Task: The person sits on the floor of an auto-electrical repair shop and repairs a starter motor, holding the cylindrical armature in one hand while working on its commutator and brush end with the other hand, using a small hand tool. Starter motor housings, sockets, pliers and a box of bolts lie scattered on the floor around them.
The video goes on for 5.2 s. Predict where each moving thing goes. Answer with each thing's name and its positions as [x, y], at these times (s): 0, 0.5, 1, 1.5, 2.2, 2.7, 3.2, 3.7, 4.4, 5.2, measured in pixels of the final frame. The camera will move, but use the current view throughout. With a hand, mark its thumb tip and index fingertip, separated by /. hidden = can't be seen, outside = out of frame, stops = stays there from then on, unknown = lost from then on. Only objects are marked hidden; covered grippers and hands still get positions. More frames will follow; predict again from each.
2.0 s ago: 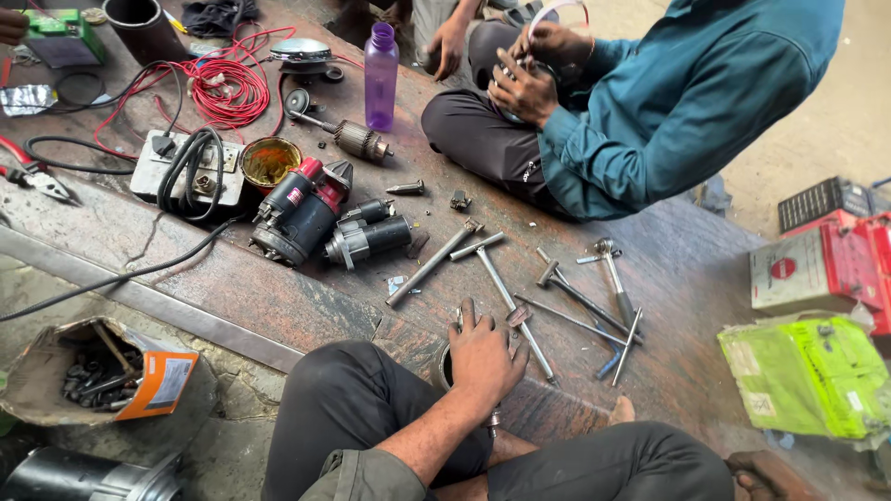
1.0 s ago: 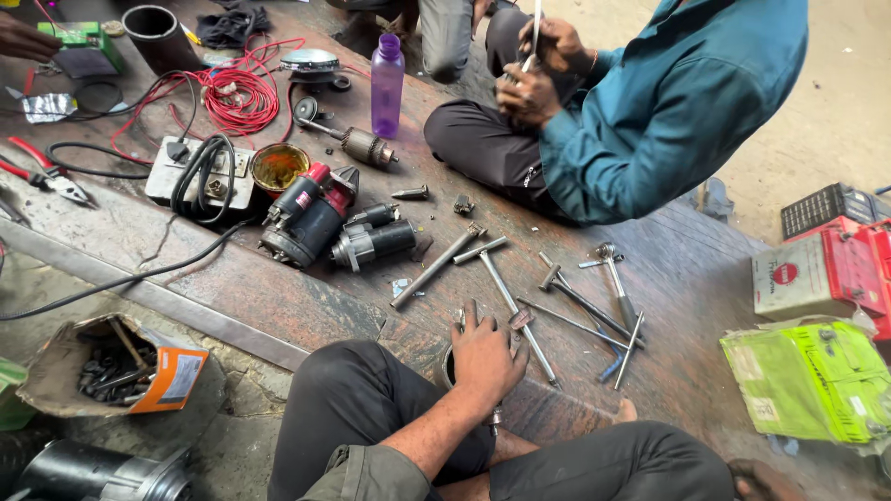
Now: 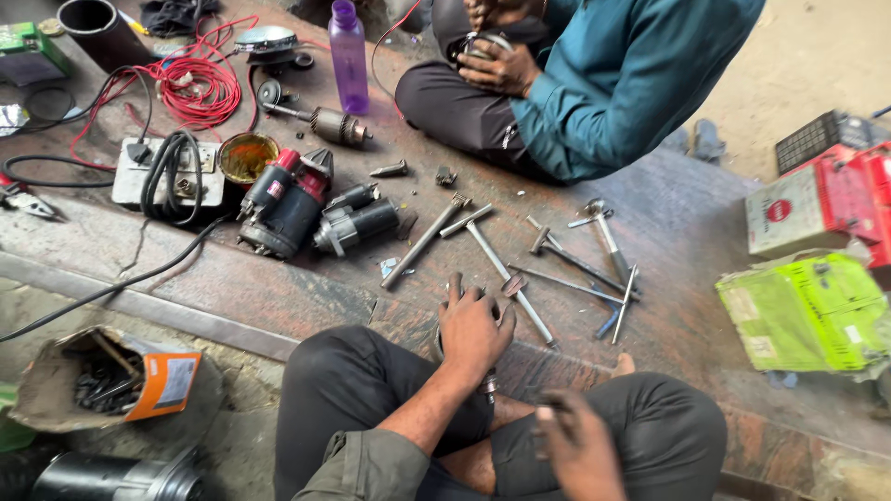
starter motor armature: [487, 379] [488, 385] [490, 384] [492, 385] [493, 385] [490, 383] [490, 379] [489, 376] [485, 360] [482, 346]
small metal scraper blade: hidden [498, 408] [501, 406] [501, 404] [502, 404] [500, 401] [497, 400] [495, 398] [494, 390] [491, 439]
left hand: [509, 310]/[492, 317] [510, 314]/[493, 320] [510, 313]/[492, 318] [509, 313]/[493, 319] [510, 308]/[493, 318] [509, 313]/[493, 315] [508, 311]/[493, 313] [506, 309]/[490, 301] [508, 295]/[488, 284] [499, 289]/[483, 279]
right hand: [544, 414]/[542, 400] [500, 417]/[502, 412] [503, 414]/[503, 413] [504, 413]/[505, 412] [505, 413]/[505, 413] [505, 411]/[506, 411] [502, 411]/[505, 411] [498, 408]/[502, 405] [498, 404]/[505, 402] [494, 455]/[499, 446]

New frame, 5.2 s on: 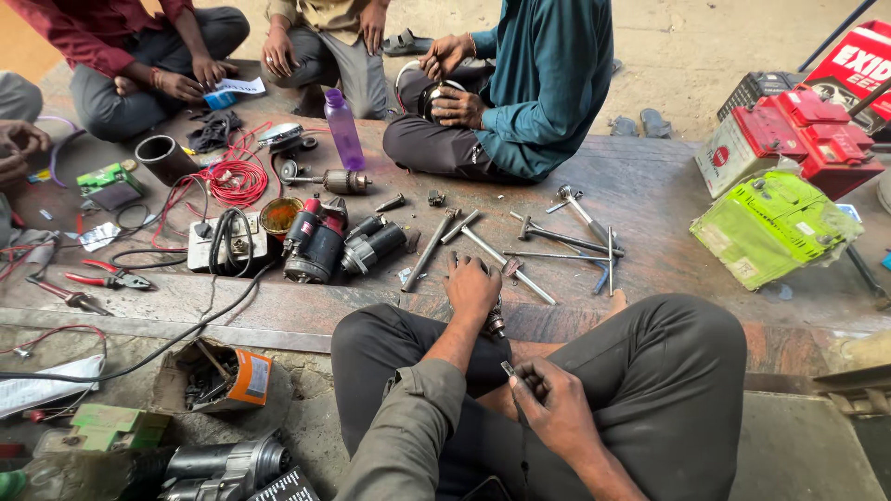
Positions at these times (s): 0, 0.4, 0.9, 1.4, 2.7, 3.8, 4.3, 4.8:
small metal scraper blade: [508, 369] [499, 367] [511, 346] [515, 330] [515, 350] [518, 353] [516, 355] hidden
left hand: [495, 268]/[481, 266] [495, 271]/[478, 269] [497, 269]/[478, 270] [498, 270]/[478, 274] [492, 267]/[482, 276] [487, 264]/[481, 270] [485, 265]/[480, 271] [463, 311]/[447, 311]
right hand: [513, 380]/[517, 375] [505, 379]/[512, 372] [521, 357]/[525, 352] [521, 337]/[525, 336] [518, 355]/[520, 349] [519, 356]/[523, 355] [515, 358]/[521, 357] [723, 432]/[740, 442]

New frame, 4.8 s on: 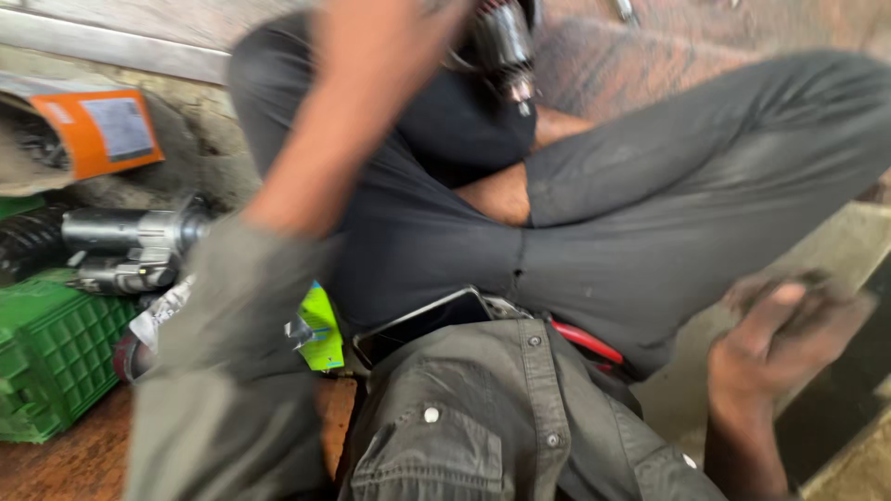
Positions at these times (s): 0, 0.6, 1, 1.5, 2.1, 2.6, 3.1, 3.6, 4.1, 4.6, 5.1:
starter motor armature: [501, 35] [498, 36] [498, 36] [498, 36] [498, 36] [515, 53] stops
small metal scraper blade: hidden hidden hidden hidden [675, 284] [547, 101] [538, 113] [539, 109] [534, 117] [530, 112] [530, 111]
left hand: [460, 5]/outside [298, 241]/[285, 216] [297, 250]/[295, 215] [288, 249]/[283, 221] [309, 186]/[220, 141] outside outside outside outside outside outside
right hand: [778, 280]/[786, 287] [670, 329]/[692, 324] [667, 275]/[714, 282] [609, 308]/[645, 313] [656, 292]/[676, 302] [553, 117]/[555, 98] [543, 129]/[544, 101] [542, 125]/[545, 103] [536, 126]/[538, 112] [534, 123]/[543, 116] [528, 125]/[541, 117]

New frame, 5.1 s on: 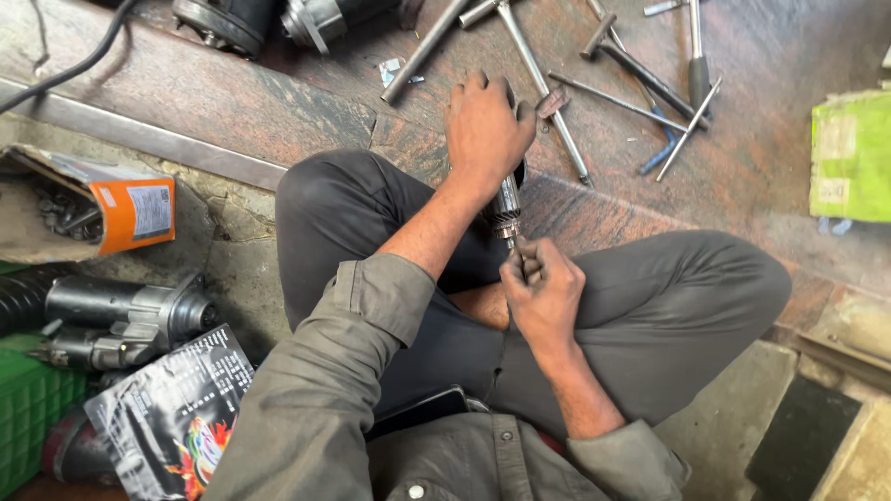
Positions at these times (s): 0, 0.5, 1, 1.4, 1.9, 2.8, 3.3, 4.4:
left hand: [528, 109]/[503, 96] [520, 126]/[500, 99] [532, 120]/[506, 108] [530, 118]/[506, 110] [530, 120]/[505, 110] [532, 120]/[506, 108] [530, 117]/[505, 111] [530, 113]/[508, 118]

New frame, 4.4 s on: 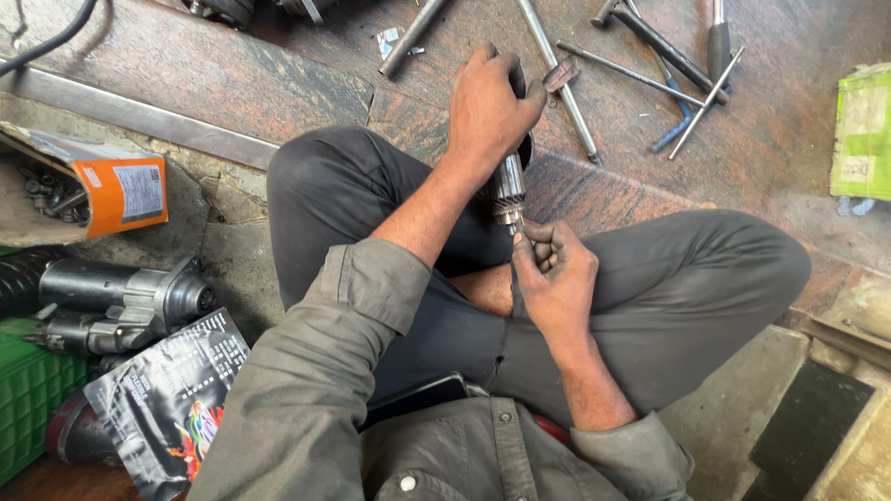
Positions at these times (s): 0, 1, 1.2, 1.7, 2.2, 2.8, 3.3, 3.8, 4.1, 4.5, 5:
left hand: [537, 85]/[514, 91] [535, 88]/[514, 94] [536, 90]/[514, 96] [534, 85]/[509, 88] [532, 83]/[509, 90] [528, 82]/[511, 78] [520, 87]/[493, 59] [508, 102]/[494, 59] stops

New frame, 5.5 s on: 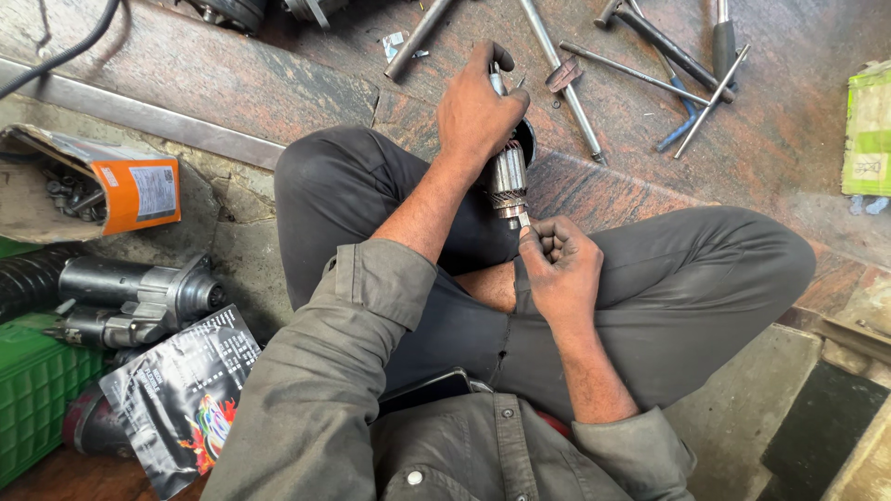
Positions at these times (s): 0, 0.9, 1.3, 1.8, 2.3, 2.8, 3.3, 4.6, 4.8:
small metal scraper blade: [525, 220] [524, 218] [523, 213] [518, 212] [534, 218] [541, 206] [521, 220] [524, 219] [524, 214]
left hand: [517, 98]/[502, 67] [516, 92]/[503, 61] [514, 95]/[499, 64] [515, 93]/[494, 62] [518, 93]/[496, 57] [535, 110]/[511, 66] [538, 105]/[520, 94] [535, 94]/[520, 90] [531, 99]/[516, 93]
right hand: [525, 231]/[530, 242] [522, 224]/[528, 231] [522, 226]/[527, 231] [517, 227]/[524, 232] [548, 218]/[540, 228] [550, 215]/[533, 226] [527, 233]/[530, 245] stops

